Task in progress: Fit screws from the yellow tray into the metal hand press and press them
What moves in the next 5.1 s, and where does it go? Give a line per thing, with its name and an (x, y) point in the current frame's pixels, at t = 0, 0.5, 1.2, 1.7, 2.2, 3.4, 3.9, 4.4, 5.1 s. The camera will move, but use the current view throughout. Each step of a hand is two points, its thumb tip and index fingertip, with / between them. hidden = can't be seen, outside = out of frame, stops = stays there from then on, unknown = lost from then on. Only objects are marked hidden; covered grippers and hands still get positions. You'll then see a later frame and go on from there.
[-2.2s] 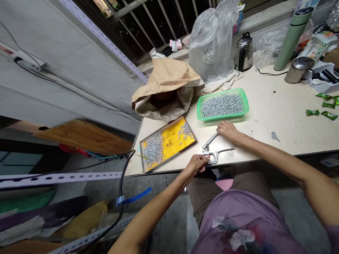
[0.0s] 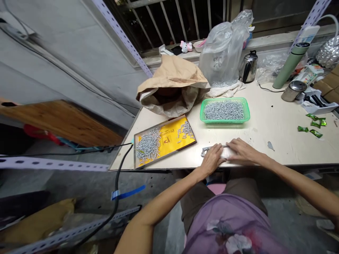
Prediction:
metal hand press pliers: (224, 151) (212, 147) (212, 149) (223, 147) (216, 153) stops
left hand: (226, 159)/(226, 149) (231, 161)/(229, 149) (197, 155)/(199, 154) (204, 143)/(204, 145) (165, 112)/(167, 111) (157, 141)/(158, 142) (205, 155)/(205, 157) (211, 155)/(204, 161) (211, 161)/(205, 163)
right hand: (227, 157)/(225, 147) (222, 130)/(223, 132) (216, 149)/(215, 151) (230, 148)/(226, 149) (222, 154)/(219, 155) (219, 154)/(216, 155) (222, 151)/(218, 151) (222, 152)/(218, 152) (218, 153)/(215, 142)

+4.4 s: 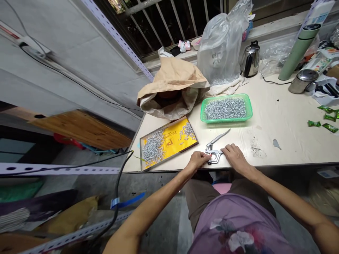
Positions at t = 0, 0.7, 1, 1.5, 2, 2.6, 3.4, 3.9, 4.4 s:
metal hand press pliers: (217, 152) (217, 154) (217, 154) (217, 154) (225, 149) (226, 148) (215, 153) (215, 157) (217, 155)
left hand: (213, 155)/(207, 162) (214, 161)/(208, 164) (216, 160)/(209, 165) (213, 156)/(212, 154) (224, 155)/(226, 145) (225, 155)/(227, 146) (236, 184)/(236, 176) (160, 146)/(161, 148) (158, 144)/(162, 146)
right hand: (225, 152)/(221, 152) (220, 153)/(217, 142) (227, 157)/(219, 138) (225, 157)/(223, 147) (230, 156)/(229, 148) (229, 153)/(229, 148) (204, 160)/(207, 162) (221, 111)/(218, 110) (225, 147)/(221, 147)

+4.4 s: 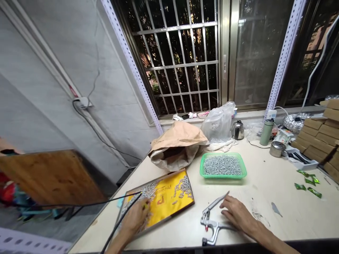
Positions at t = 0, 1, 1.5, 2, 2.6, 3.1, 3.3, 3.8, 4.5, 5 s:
metal hand press pliers: (216, 223) (216, 225) (215, 223) (214, 224) (225, 219) (225, 221) (226, 219) (210, 223) stops
left hand: (146, 204)/(149, 207) (206, 231)/(202, 240) (207, 234)/(202, 240) (205, 233)/(201, 244) (222, 230)/(223, 207) (226, 225)/(221, 224) (225, 228)/(224, 217) outside/(237, 230) (150, 214)/(152, 217) (160, 211)/(161, 213)
right hand: (225, 211)/(220, 211) (225, 227)/(222, 226) (222, 234)/(218, 215) (223, 230)/(221, 209) (229, 233)/(227, 212) (227, 225)/(228, 225) (229, 229)/(230, 218) (216, 207)/(214, 208) (215, 164)/(216, 162) (221, 223)/(218, 224)

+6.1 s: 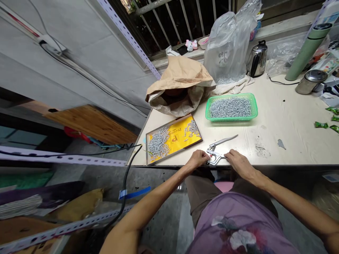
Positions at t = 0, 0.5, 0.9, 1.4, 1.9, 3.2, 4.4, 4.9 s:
left hand: (209, 158)/(207, 162) (210, 158)/(207, 161) (210, 158)/(207, 161) (210, 160)/(207, 162) (211, 163)/(212, 164) (208, 157)/(204, 162) (203, 158)/(203, 160) (201, 158)/(202, 160)

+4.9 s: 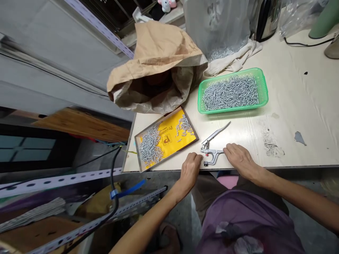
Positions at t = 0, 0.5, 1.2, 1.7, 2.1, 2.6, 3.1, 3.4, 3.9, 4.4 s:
metal hand press pliers: (215, 151) (215, 151) (215, 154) (215, 154) (215, 153) (227, 149) (227, 151) (215, 151) (213, 150) (206, 160)
small silver screw: (202, 157) (202, 159) (206, 163) (206, 162) hidden hidden hidden hidden hidden hidden
left hand: (200, 158)/(202, 160) (203, 157)/(202, 161) (210, 163)/(206, 165) (213, 161)/(206, 164) (211, 156)/(208, 153) (226, 157)/(227, 143) (226, 153)/(225, 148) (234, 166)/(235, 152) (234, 166)/(234, 154) (171, 145)/(175, 142)
right hand: (232, 151)/(226, 156) (230, 151)/(226, 157) (228, 154)/(225, 158) (224, 155)/(218, 132) (226, 152)/(226, 144) (231, 155)/(230, 147) (232, 152)/(231, 149) (233, 139)/(232, 137) (206, 160)/(209, 160) (201, 91)/(200, 86)

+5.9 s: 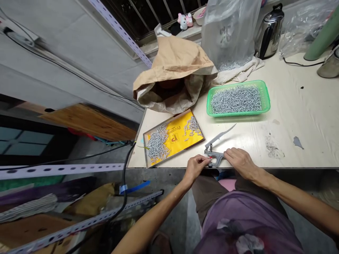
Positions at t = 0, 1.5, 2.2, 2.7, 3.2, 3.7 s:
metal hand press pliers: (218, 154) (232, 151) (232, 149) (216, 157) (214, 148) (217, 156)
left hand: (211, 159)/(210, 161) (230, 159)/(232, 141) (233, 156)/(232, 145) (246, 174)/(245, 158) (225, 160)/(226, 154) (167, 151)/(168, 151)
right hand: (227, 154)/(227, 158) (234, 160)/(233, 145) (236, 153)/(234, 145) (216, 152)/(216, 153) (202, 133)/(201, 135) (228, 129)/(225, 126)

